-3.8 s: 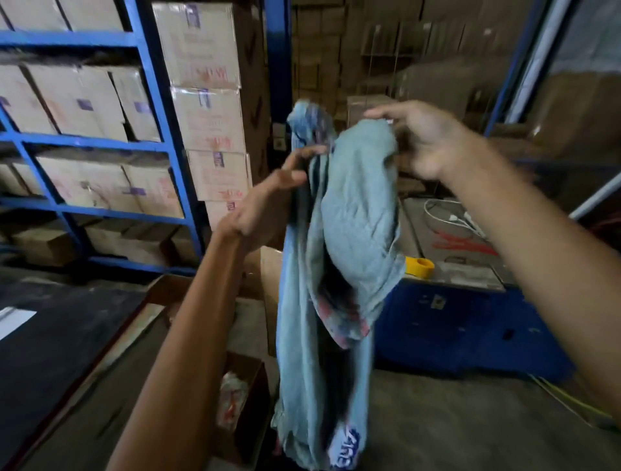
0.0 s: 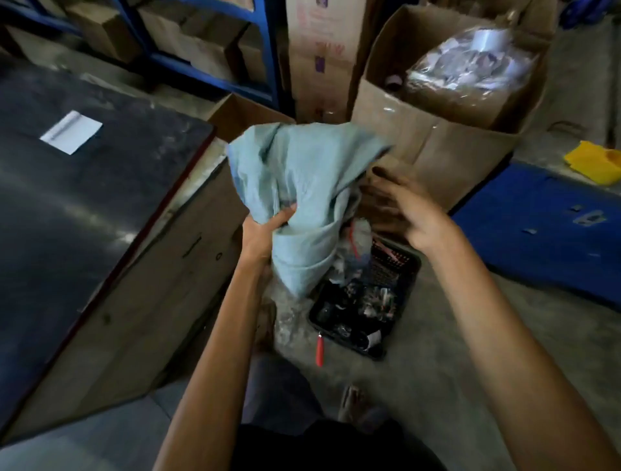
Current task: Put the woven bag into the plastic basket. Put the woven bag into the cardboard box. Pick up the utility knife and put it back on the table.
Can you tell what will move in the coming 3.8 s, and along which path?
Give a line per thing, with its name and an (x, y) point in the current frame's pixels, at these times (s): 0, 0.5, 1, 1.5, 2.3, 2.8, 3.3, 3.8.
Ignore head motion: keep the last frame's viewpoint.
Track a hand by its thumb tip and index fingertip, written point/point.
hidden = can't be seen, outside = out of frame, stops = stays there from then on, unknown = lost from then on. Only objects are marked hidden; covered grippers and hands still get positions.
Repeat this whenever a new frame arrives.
light blue-green cloth bag: (303, 194) (270, 212) (284, 237) stops
red utility knife: (320, 350) (320, 350) (320, 350) (320, 350) (319, 340) (300, 355) (177, 340) (23, 277)
left hand: (295, 201)/(282, 202) (270, 211)/(263, 215) (288, 233)/(278, 235) (269, 258)/(259, 255) (278, 366)/(269, 348) (267, 365)/(256, 349) (138, 386)/(129, 372) outside
right hand: (371, 177)/(366, 172) (275, 210)/(289, 201) (291, 238)/(299, 237) (291, 288)/(296, 279) (315, 347)/(322, 346) (300, 362)/(303, 355) (182, 346)/(188, 346) (39, 288)/(42, 273)

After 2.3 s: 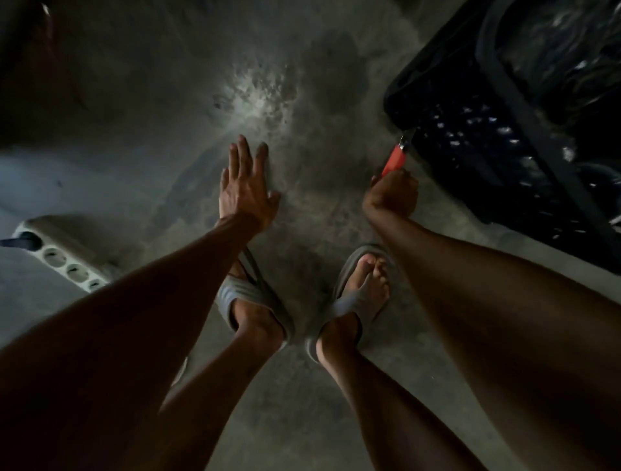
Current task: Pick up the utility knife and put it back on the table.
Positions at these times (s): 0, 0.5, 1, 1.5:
red utility knife: (396, 160) (360, 192) hidden hidden
left hand: (276, 193)/(257, 141) (245, 195)/(210, 130) unknown
right hand: (381, 175)/(397, 177) (356, 215)/(368, 195) unknown

